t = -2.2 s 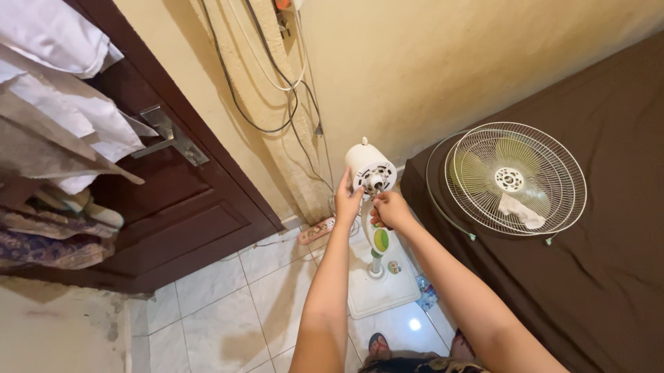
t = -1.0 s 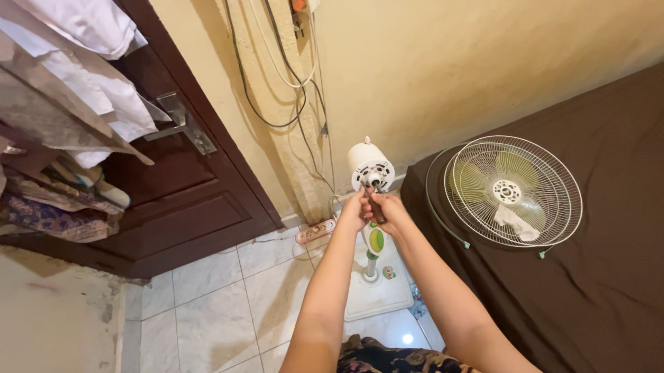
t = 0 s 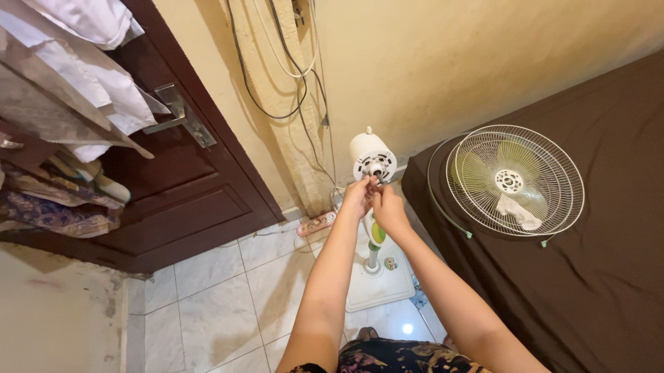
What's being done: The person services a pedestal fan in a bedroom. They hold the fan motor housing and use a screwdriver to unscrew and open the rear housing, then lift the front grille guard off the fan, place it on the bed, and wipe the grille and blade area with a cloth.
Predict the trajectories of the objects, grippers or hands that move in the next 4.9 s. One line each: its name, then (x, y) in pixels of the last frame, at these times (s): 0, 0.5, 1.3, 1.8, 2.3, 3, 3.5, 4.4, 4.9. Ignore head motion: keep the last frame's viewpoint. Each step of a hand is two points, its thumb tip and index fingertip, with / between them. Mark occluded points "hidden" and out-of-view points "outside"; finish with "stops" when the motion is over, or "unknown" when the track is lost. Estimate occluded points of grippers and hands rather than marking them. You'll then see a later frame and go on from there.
left hand: (370, 167)/(380, 170) (355, 165)/(349, 160) (366, 155)/(360, 148) (367, 152)/(356, 152) (369, 155)/(359, 155) (371, 155)/(359, 157) (369, 156)/(358, 157) (370, 156)/(358, 157) (365, 173)/(373, 179)

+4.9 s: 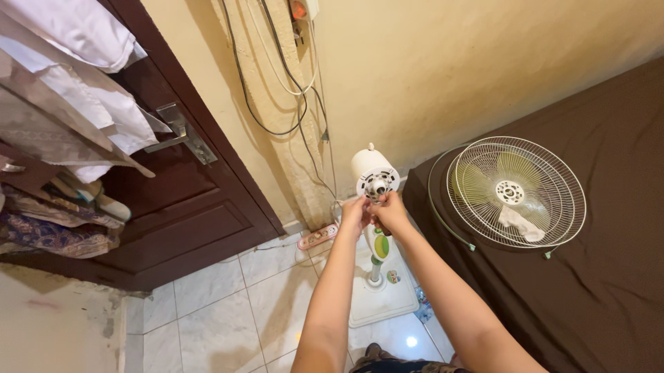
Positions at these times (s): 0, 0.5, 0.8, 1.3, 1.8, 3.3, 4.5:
dark-handled screwdriver: (377, 216) (377, 218) (378, 205) stops
left hand: (365, 186)/(373, 191) (368, 179)/(376, 182) (368, 176)/(373, 179) (370, 184)/(375, 183) (370, 178)/(377, 183) (368, 167)/(365, 152) (373, 177)/(367, 154)
right hand: (366, 206)/(380, 195) (366, 210)/(380, 201) (381, 234)/(381, 214) (376, 212)/(380, 211) (376, 210)/(380, 206) stops

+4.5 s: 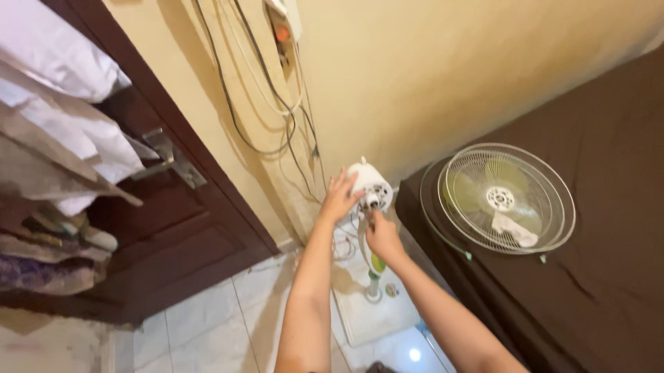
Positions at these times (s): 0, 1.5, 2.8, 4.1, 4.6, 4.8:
right hand: (369, 227)/(369, 217) (371, 221)/(376, 222) (374, 212)/(378, 212) (365, 216)/(366, 219) (365, 220)/(375, 217) (375, 223)/(377, 217)

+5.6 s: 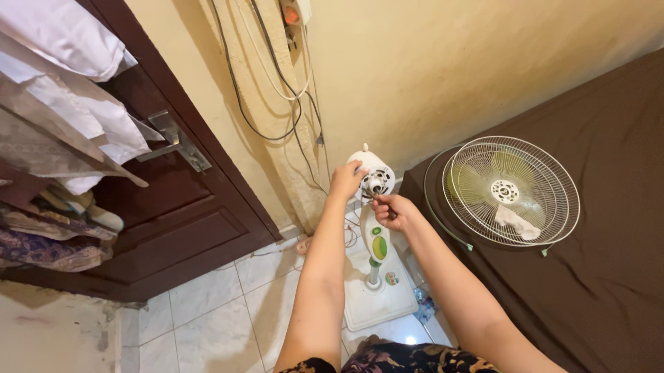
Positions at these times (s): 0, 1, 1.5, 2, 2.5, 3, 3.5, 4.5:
dark-handled screwdriver: (385, 206) (382, 221) (376, 215) (376, 210) (376, 206) (376, 206) (373, 203) (380, 215)
left hand: (370, 167)/(363, 159) (362, 194)/(360, 185) (359, 195)/(352, 177) (359, 193)/(355, 175) (359, 192)/(355, 173) (359, 191)/(355, 173) (360, 189)/(356, 171) (360, 174)/(357, 172)
right hand: (373, 192)/(372, 196) (376, 213)/(377, 208) (373, 222)/(376, 214) (375, 215)/(376, 209) (377, 212)/(377, 207) (378, 212)/(378, 206) (372, 203)/(373, 201) (368, 198)/(365, 206)

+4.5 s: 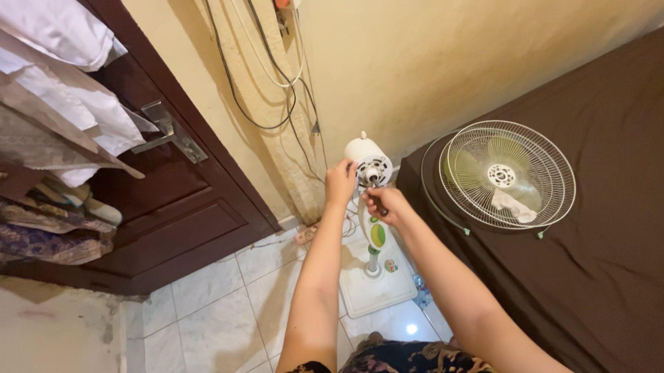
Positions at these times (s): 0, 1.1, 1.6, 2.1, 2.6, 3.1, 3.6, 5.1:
left hand: (357, 162)/(354, 160) (371, 164)/(364, 152) (375, 165)/(366, 153) (374, 162)/(365, 150) (375, 162)/(366, 150) (375, 162)/(365, 150) (375, 162)/(365, 150) (351, 188)/(355, 184)
right hand: (365, 186)/(362, 194) (375, 193)/(375, 202) (378, 199)/(382, 201) (375, 204)/(381, 202) (376, 200)/(381, 197) (375, 202)/(374, 195) (380, 189)/(378, 192) (369, 214)/(375, 211)

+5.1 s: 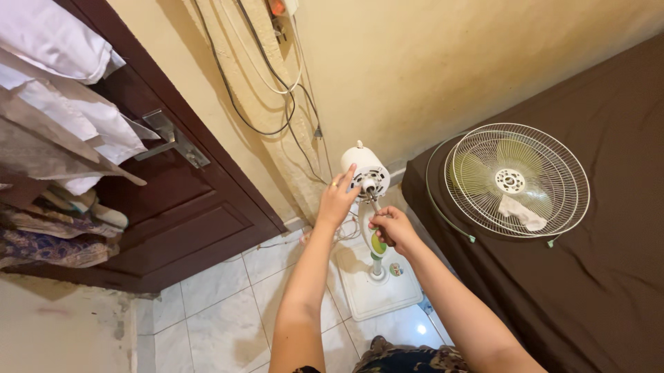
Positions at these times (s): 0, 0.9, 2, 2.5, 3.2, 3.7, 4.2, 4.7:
dark-handled screwdriver: (378, 214) (407, 218) (362, 154) (358, 155) (360, 155) (362, 146) (358, 138) (354, 131)
white fan motor housing: (364, 172) (365, 172) (356, 167) (354, 168) (353, 170) (355, 168) (352, 163) (348, 158)
left hand: (354, 192)/(358, 189) (345, 187)/(344, 184) (339, 178)/(343, 177) (340, 192)/(339, 192) (358, 198)/(330, 161) (357, 200)/(342, 159) (354, 189)/(332, 153) (320, 185)/(314, 172)
right hand: (372, 218)/(378, 216) (391, 216)/(399, 218) (357, 165)/(362, 148) (356, 166)/(355, 152) (356, 164)/(352, 151) (356, 162)/(355, 150) (352, 155)/(352, 144) (348, 148)/(348, 138)

